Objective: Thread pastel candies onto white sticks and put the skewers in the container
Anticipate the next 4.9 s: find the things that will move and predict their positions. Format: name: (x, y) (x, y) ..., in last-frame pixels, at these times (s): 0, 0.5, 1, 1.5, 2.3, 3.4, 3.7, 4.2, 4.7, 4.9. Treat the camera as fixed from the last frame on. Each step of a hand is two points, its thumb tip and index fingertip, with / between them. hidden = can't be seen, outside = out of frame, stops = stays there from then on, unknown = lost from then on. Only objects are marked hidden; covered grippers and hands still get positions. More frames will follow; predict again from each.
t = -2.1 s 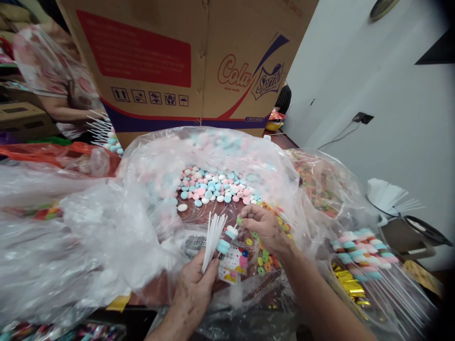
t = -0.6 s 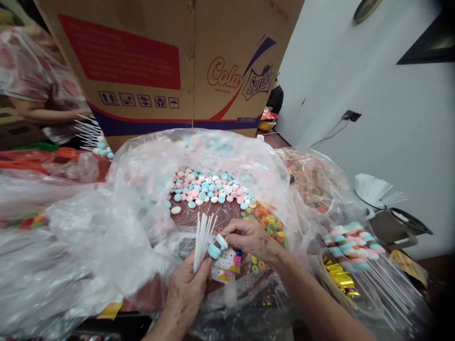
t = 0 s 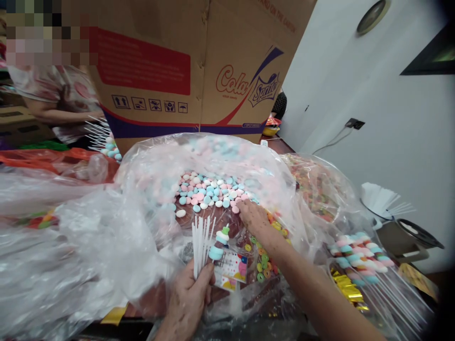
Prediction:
blue and white candy skewer: (217, 250) (215, 249) (215, 249) (216, 249) (221, 249) (218, 249) (228, 240) (309, 222) (370, 251) (366, 244)
pink round candy: (236, 208) (236, 208) (244, 213) (241, 215) (235, 218) (226, 226) (237, 218) (305, 197) hidden hidden
blue round candy: hidden hidden (239, 220) (236, 221) (233, 225) (225, 233) (236, 223) (313, 205) hidden hidden
left hand: (215, 260)/(211, 281) (213, 259)/(210, 278) (213, 259)/(210, 278) (212, 261)/(210, 279) (217, 262)/(217, 272) (216, 261)/(212, 278) (219, 262)/(215, 279) unknown
right hand: (245, 213)/(237, 210) (239, 219)/(233, 220) (245, 214)/(243, 215) (241, 222)/(238, 225) (235, 220)/(234, 214) (222, 247)/(218, 227) (230, 235)/(236, 211) (303, 220)/(301, 193) (374, 251)/(361, 239) (369, 241)/(361, 235)

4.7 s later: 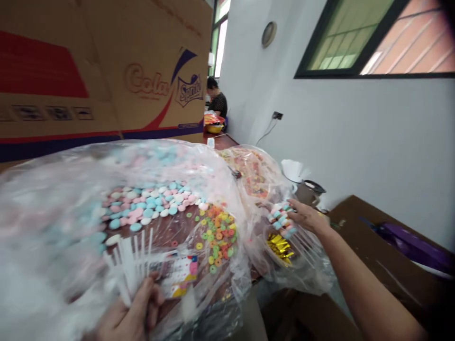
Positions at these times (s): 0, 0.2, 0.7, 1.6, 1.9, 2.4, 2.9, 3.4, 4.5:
right hand: (290, 210)/(282, 204) (285, 204)/(281, 201) (174, 256)/(166, 257) (174, 222)/(169, 222) (176, 213)/(166, 204) (181, 225)/(173, 228) (181, 239)/(181, 243) (188, 236)/(183, 240) (182, 227)/(177, 228)

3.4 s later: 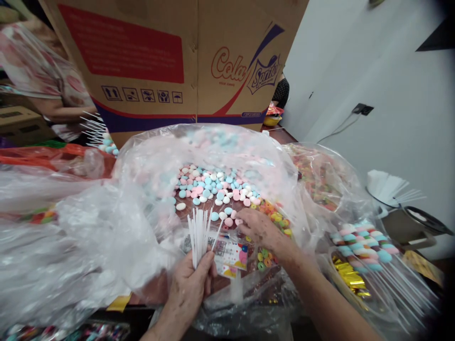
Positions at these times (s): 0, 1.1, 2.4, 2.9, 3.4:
pair of pale pink candies: (228, 222) (228, 222) (228, 222) (221, 219) (218, 221)
right hand: (240, 223)/(234, 225) (236, 213)/(230, 212) (234, 215)/(231, 217) (222, 221)/(220, 219) (217, 221)/(216, 227)

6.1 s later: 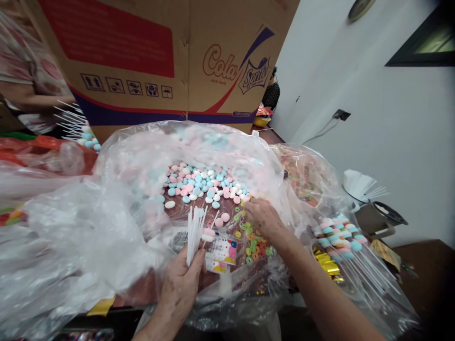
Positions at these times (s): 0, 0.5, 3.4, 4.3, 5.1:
yellow-green ring candy: (243, 204) (236, 213) hidden (215, 227) (212, 227)
pair of pink candies: (222, 220) (222, 220) (227, 210) (225, 208) (218, 215)
left hand: (202, 248)/(204, 259) (203, 249)/(202, 268) unknown
right hand: (248, 211)/(245, 215) (240, 215)/(241, 222) (224, 210)/(229, 210) (223, 208)/(227, 205) (219, 215)/(214, 216)

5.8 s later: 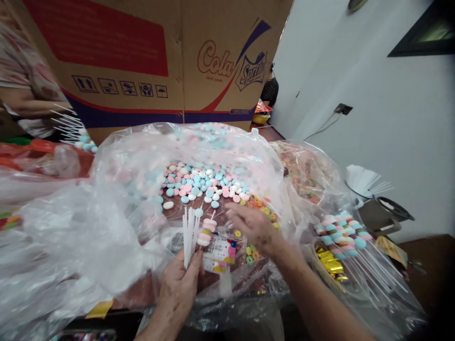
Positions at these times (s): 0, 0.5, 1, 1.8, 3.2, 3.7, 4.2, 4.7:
bunch of white sticks: (190, 236) (191, 236) (192, 235) (202, 237) (167, 242) (169, 241) (181, 238) (191, 235)
pink candy skewer: (205, 235) (206, 235) (206, 234) (214, 239) (189, 232) (190, 232) (197, 233) (205, 233)
pair of pale pink candies: (204, 240) (204, 239) (205, 238) (212, 243) (189, 239) (189, 238) (197, 238) (203, 239)
yellow-green ring candy: (206, 232) (206, 231) (207, 231) (216, 236) (189, 231) (190, 230) (198, 230) (206, 231)
pair of pink candies: (210, 224) (209, 225) (211, 224) (220, 229) (191, 221) (192, 220) (201, 221) (209, 223)
lime ring candy: hidden hidden (237, 233) (226, 215) (193, 212) (194, 212) (203, 213) (212, 215)
pair of blue candies: hidden hidden hidden (197, 213) hidden hidden (212, 200) (213, 206)
left hand: (200, 250)/(201, 264) (201, 250)/(203, 264) (200, 252)/(203, 262) (206, 257)/(205, 276) (189, 248)/(193, 269) (194, 247)/(192, 268) unknown
right hand: (231, 216)/(221, 213) (244, 223)/(242, 227) (241, 232)/(235, 236) (226, 220)/(225, 212) (201, 210)/(195, 211) (199, 216)/(193, 219) (213, 202)/(216, 198) (215, 206)/(215, 201)

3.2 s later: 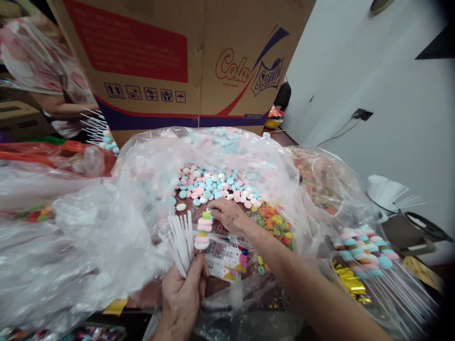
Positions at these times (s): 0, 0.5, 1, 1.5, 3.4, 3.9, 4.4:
bunch of white sticks: (181, 243) (184, 244) (195, 241) (204, 239) hidden hidden (197, 236)
pink candy skewer: (203, 236) (204, 236) (211, 237) (219, 238) (279, 216) (400, 242) hidden
pair of pale pink candies: (202, 242) (203, 242) (210, 243) (216, 243) hidden hidden hidden
yellow-green ring candy: (203, 234) (204, 233) (211, 234) (218, 235) hidden hidden hidden
pair of pink candies: (205, 224) (206, 224) (214, 226) (222, 227) (278, 218) hidden hidden
lime ring candy: (206, 215) (208, 215) (217, 217) (225, 219) (279, 211) hidden hidden
pair of blue candies: hidden hidden (227, 205) (229, 212) (291, 203) (403, 234) hidden
right hand: (213, 213)/(207, 214) (210, 220)/(204, 222) (228, 206)/(230, 202) (230, 211)/(229, 206) (272, 223)/(275, 197) (408, 250)/(395, 241) (355, 229)/(344, 221)

